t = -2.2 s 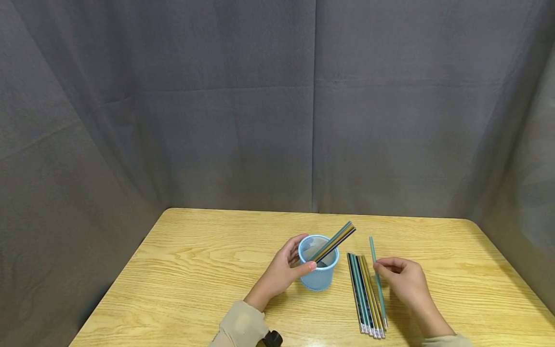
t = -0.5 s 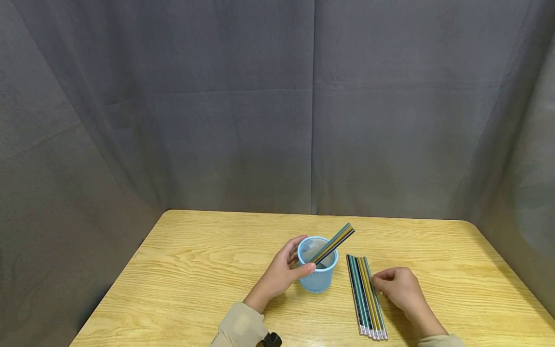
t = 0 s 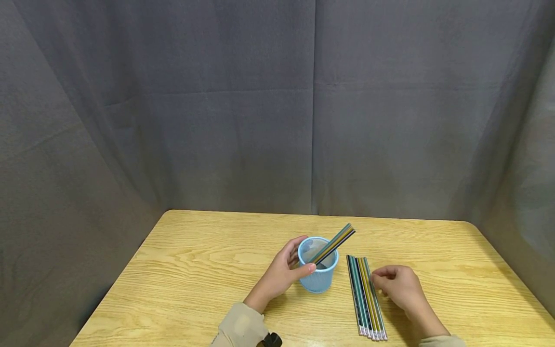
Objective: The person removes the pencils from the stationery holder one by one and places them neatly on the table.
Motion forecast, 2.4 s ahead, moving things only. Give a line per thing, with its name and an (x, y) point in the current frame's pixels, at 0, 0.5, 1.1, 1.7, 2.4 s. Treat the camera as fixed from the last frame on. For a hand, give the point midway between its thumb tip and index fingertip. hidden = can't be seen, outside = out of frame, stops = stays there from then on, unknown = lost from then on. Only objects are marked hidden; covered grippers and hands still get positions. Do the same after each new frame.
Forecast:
right hand: (367, 270) (365, 264) (360, 250) (351, 244) (341, 243)

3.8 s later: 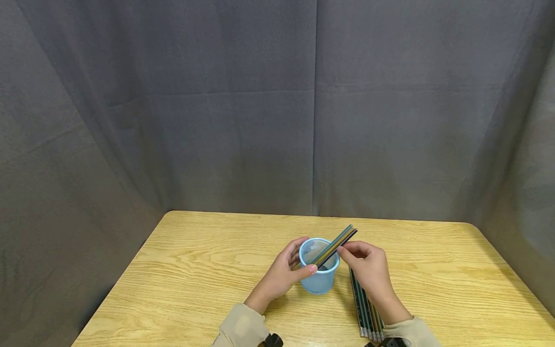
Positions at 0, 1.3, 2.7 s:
dark purple pencil: (337, 249) (350, 246) (373, 238)
right hand: (336, 244) (354, 237) (376, 233)

